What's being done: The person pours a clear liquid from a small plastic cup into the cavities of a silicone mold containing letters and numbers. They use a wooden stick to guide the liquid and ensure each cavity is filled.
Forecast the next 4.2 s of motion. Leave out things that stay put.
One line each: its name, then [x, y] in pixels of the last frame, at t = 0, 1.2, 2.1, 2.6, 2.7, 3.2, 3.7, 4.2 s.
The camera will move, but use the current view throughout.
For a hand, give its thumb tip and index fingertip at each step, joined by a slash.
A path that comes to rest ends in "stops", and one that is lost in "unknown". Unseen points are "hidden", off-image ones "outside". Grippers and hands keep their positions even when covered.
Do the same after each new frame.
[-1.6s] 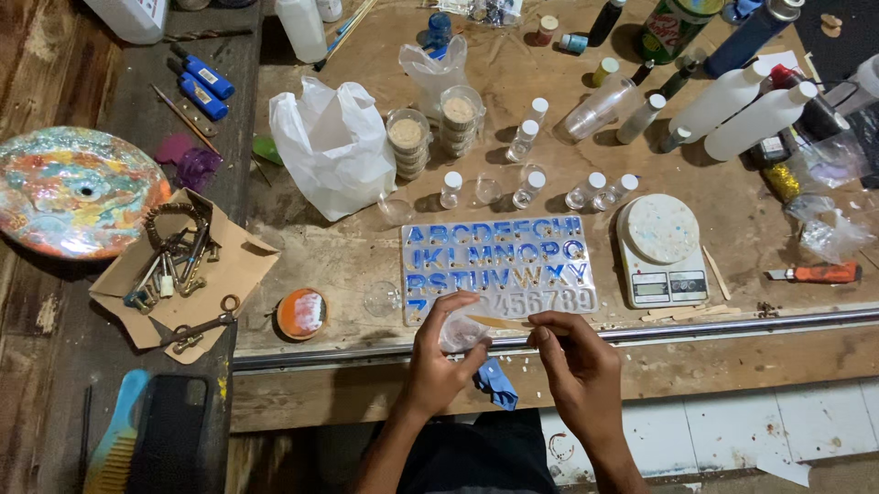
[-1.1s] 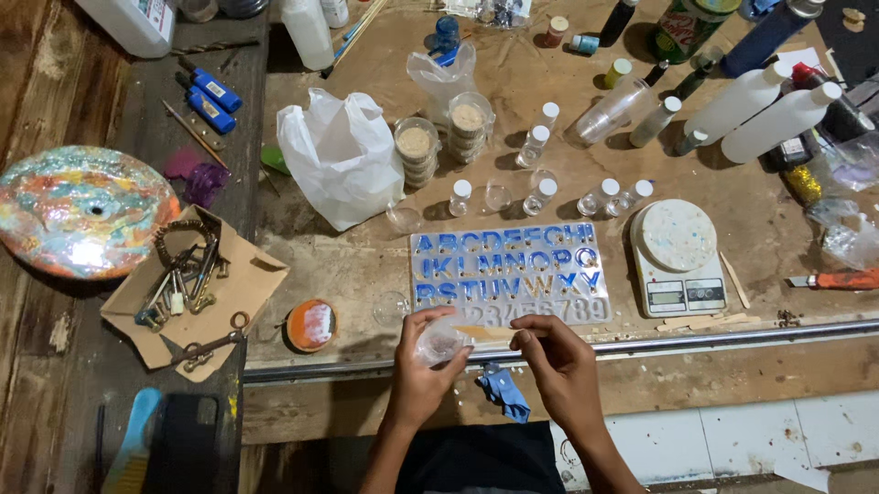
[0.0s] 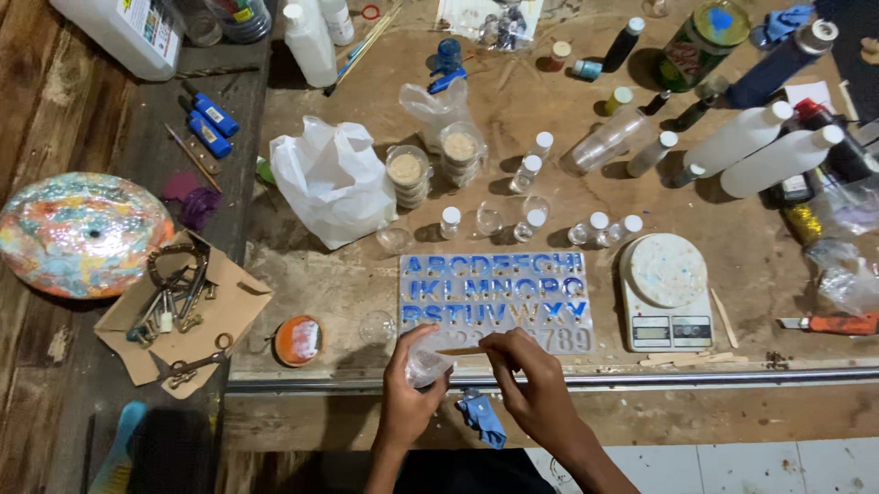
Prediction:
small clear plastic cup: [427, 362] [390, 307] [380, 282] stops
flat wooden stir stick: [468, 351] [423, 288] [433, 270] stops
left hand: [449, 365]/[436, 330] [405, 316]/[398, 284] [387, 292]/[378, 266] stops
right hand: [490, 355]/[480, 348] [447, 282]/[441, 284] [464, 265]/[453, 264] [462, 264]/[453, 264] [462, 264]/[452, 263] [460, 262]/[449, 261] [461, 265]/[450, 263] [457, 270]/[447, 269]

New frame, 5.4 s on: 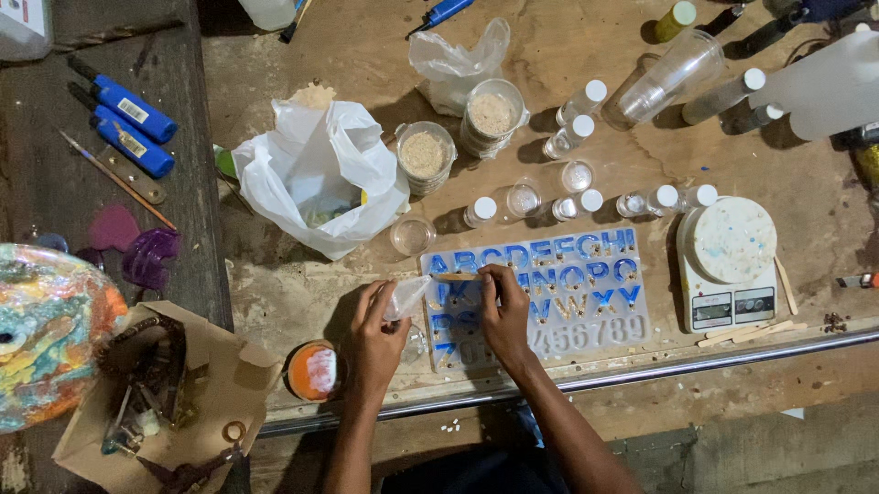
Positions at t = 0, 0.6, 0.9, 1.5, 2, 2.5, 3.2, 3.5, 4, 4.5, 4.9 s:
small clear plastic cup: [407, 298] [408, 292] [410, 288] [413, 281] [420, 280] [425, 287] [427, 292] [424, 290] [424, 290] [420, 294] [412, 296]
flat wooden stir stick: [459, 277] [463, 275] [464, 276] [465, 276] [470, 276] [476, 279] [484, 281] [483, 278] [476, 284] stops
left hand: [405, 317]/[397, 284] [405, 312]/[398, 279] [408, 306]/[401, 275] [410, 297]/[405, 266] [416, 296]/[411, 263] [422, 306]/[416, 274] [428, 307]/[418, 277] [428, 305]/[416, 275] [432, 303]/[417, 276] [431, 310]/[416, 283] [426, 307]/[404, 280]
right hand: [494, 273]/[481, 271] [497, 273]/[483, 270] [498, 274]/[483, 271] [499, 274]/[485, 271] [501, 275]/[489, 272] [512, 280]/[499, 277] [521, 283]/[509, 280] [521, 279]/[507, 276] [500, 283]/[487, 281] [506, 295]/[495, 286] [511, 291]/[499, 282]

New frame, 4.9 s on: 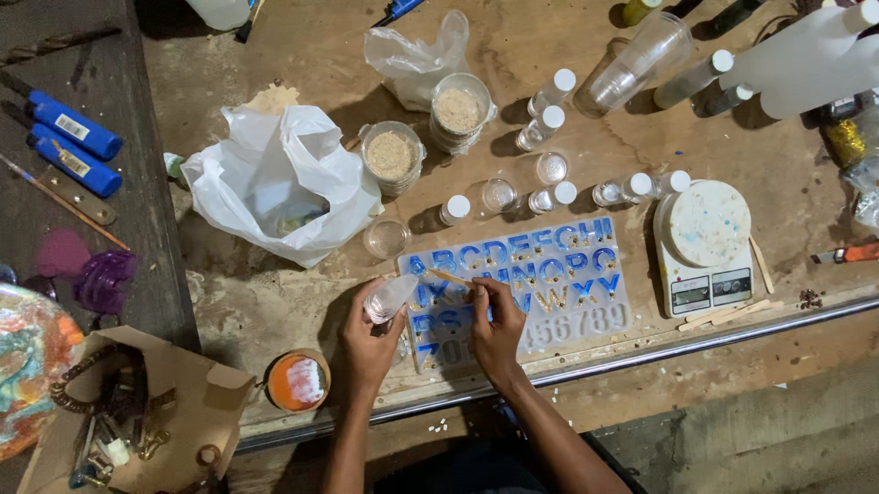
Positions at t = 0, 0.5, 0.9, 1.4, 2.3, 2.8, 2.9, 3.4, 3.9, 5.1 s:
small clear plastic cup: [389, 299] [383, 304] [372, 309] stops
flat wooden stir stick: [450, 279] [448, 280] [442, 272] [431, 273] [433, 271] [432, 266] [434, 267] [430, 270] stops
left hand: [403, 310]/[379, 283] [400, 317]/[377, 287] [394, 315]/[362, 292] stops
right hand: [488, 288]/[475, 280] [482, 285]/[467, 279] [467, 278]/[458, 273] [448, 281]/[441, 273] [450, 282]/[442, 275] [451, 274]/[442, 268] [453, 277]/[444, 271] [447, 279]/[438, 274] stops

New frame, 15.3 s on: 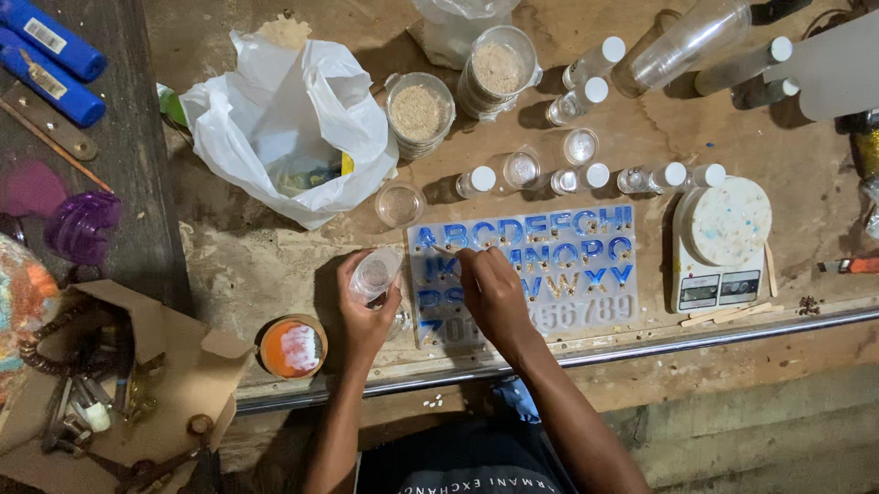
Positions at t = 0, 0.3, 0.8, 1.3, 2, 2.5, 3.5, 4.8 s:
flat wooden stir stick: [446, 252] [434, 258] [441, 251] [443, 254] [430, 261] [432, 258] [428, 260] [443, 259]
right hand: [465, 260]/[456, 260] [450, 264]/[442, 266] [459, 260]/[451, 260] [459, 262]/[453, 264] [447, 267]/[442, 270] [448, 267]/[441, 267] [445, 264]/[439, 269] [461, 268]/[452, 259]

